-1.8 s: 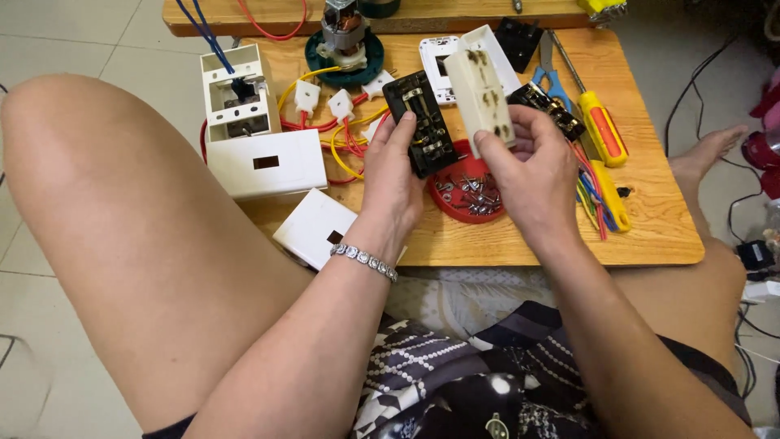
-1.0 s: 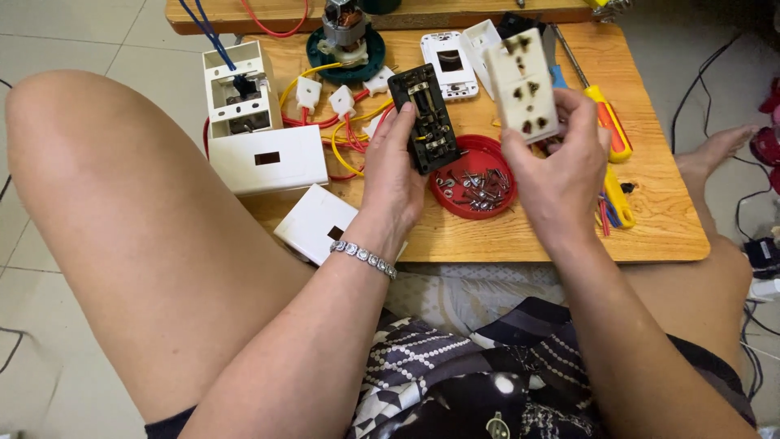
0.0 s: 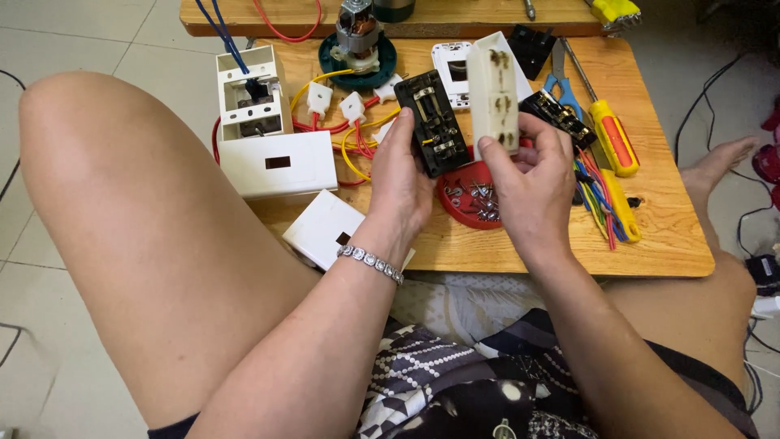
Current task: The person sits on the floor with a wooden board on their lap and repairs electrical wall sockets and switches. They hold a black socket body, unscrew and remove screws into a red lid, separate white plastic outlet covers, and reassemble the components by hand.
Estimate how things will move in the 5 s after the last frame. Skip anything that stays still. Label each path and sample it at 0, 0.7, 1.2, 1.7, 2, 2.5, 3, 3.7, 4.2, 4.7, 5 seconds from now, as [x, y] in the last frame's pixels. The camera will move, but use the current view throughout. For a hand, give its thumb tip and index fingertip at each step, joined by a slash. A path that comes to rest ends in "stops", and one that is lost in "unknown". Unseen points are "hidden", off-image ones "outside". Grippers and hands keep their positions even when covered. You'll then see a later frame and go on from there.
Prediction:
black socket base: [433, 123] [426, 126] [421, 120] [421, 118] hidden hidden hidden hidden hidden [392, 111] [397, 111]
scorched white socket cover: [495, 100] [466, 107] [450, 115] [448, 116] [452, 117] [456, 118] [462, 111] [455, 110] [448, 115] [417, 121] [421, 124]
left hand: [404, 107]/[413, 103] [405, 104]/[412, 103] [426, 98]/[430, 104] [448, 104]/[437, 98] [453, 108]/[444, 104] [463, 105]/[445, 99] [465, 114]/[436, 100] [456, 114]/[431, 98] [443, 97]/[429, 100] [433, 108]/[407, 108] [442, 108]/[413, 110]
right hand: [483, 142]/[518, 123] [457, 153]/[495, 121] [440, 165]/[480, 125] [467, 137]/[476, 127] [469, 140]/[472, 135] [471, 144]/[468, 136] [476, 138]/[476, 130] [480, 144]/[471, 139] [482, 148]/[469, 147] [510, 184]/[509, 176] [508, 193]/[499, 184]

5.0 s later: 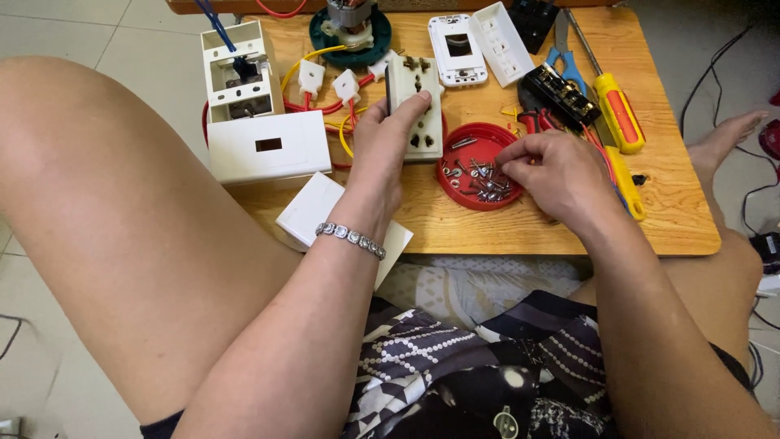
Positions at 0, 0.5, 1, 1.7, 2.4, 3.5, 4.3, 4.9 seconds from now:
black socket base: [390, 95] [390, 99] [385, 98] [386, 97] [385, 97] [385, 98] [423, 102] [426, 100]
scorched white socket cover: [416, 109] [417, 112] [412, 111] [413, 110] [413, 110] [412, 111] [449, 122] [450, 124]
left hand: [437, 91]/[407, 94] [436, 98]/[409, 102] [432, 95]/[405, 103] [433, 94]/[404, 103] [435, 93]/[405, 101] [433, 95]/[405, 102] [453, 125]/[440, 104] [467, 125]/[442, 102]
right hand: [507, 180]/[498, 170] [490, 154]/[465, 148] [490, 154]/[477, 149] [486, 162]/[476, 157] [512, 181]/[497, 175] [453, 182]/[449, 176] [501, 89]/[500, 77] [482, 87]/[484, 79]

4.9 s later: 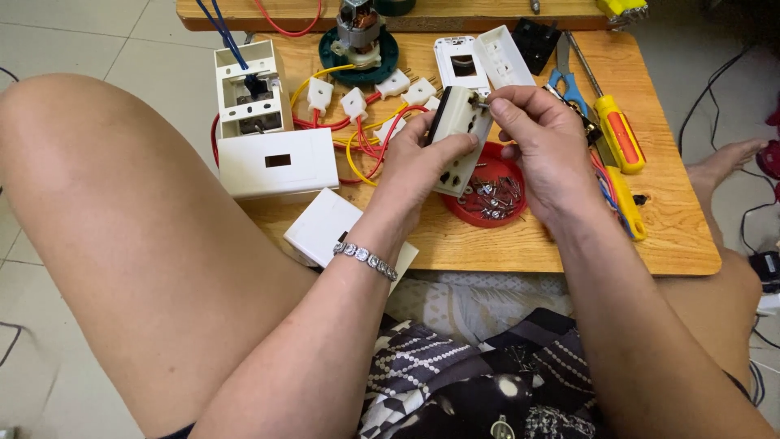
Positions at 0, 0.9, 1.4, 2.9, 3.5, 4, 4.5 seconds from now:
black socket base: [438, 116] [449, 110] [448, 112] [454, 116] stops
scorched white socket cover: [461, 139] [463, 122] [462, 124] stops
left hand: [478, 140]/[453, 117] [472, 146]/[453, 106] [469, 147]/[451, 109] [473, 150]/[457, 113] stops
right hand: [493, 105]/[494, 96] [508, 105]/[486, 129] [497, 116]/[496, 131] [509, 114]/[495, 137] [505, 116]/[492, 130] [506, 119]/[493, 130] [501, 122]/[488, 131]

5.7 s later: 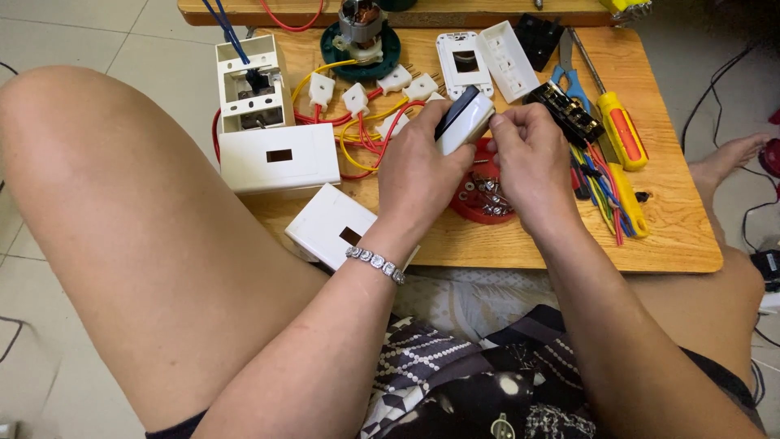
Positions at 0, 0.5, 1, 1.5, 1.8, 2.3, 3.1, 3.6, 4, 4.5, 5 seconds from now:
black socket base: [456, 112] [440, 114] hidden hidden hidden hidden [389, 100] [406, 99] [414, 100] [430, 102] [428, 104]
scorched white socket cover: [468, 124] [463, 133] [424, 121] [422, 117] [410, 116] [411, 117] [421, 115] [437, 114] [443, 115] [457, 119] [454, 120]
silver screw: hidden [485, 108] [419, 79] [413, 74] [400, 74] [401, 75] [416, 74] [439, 70] [449, 71] hidden hidden
silver screw: hidden hidden hidden hidden hidden hidden hidden [454, 130] [461, 128] [471, 132] hidden
left hand: [468, 151]/[454, 108] [472, 141]/[445, 112] [437, 98]/[409, 109] [415, 91]/[392, 105] [397, 92]/[391, 109] [397, 97]/[399, 105] [405, 96]/[403, 102] [434, 101]/[419, 93] [442, 105]/[422, 94] [469, 109]/[441, 97] [463, 111]/[438, 99]
right hand: [502, 119]/[496, 123] [502, 110]/[502, 104] [530, 129]/[529, 124] [528, 147]/[524, 138] [523, 152]/[528, 149] [477, 145]/[490, 146] [492, 139]/[499, 132] [466, 132]/[466, 124] [475, 129]/[477, 127] [480, 129]/[486, 155] [468, 149]/[481, 162]

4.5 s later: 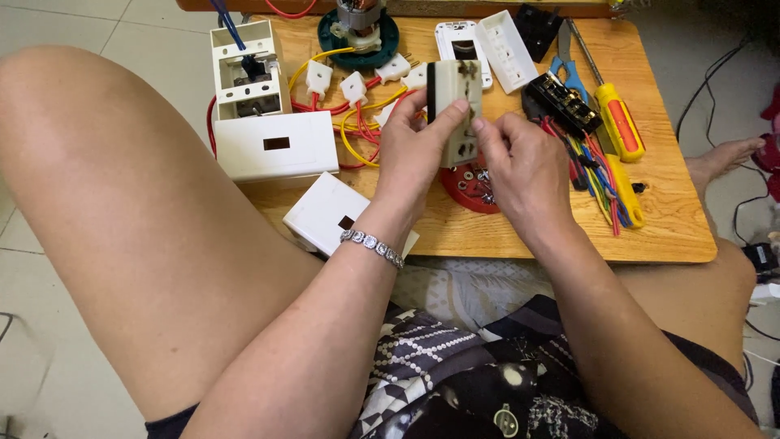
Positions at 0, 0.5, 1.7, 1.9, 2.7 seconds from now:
right hand: [481, 122]/[486, 148] [469, 142]/[482, 156] [471, 145]/[480, 141] [472, 138]/[483, 156] [471, 140]/[480, 166]

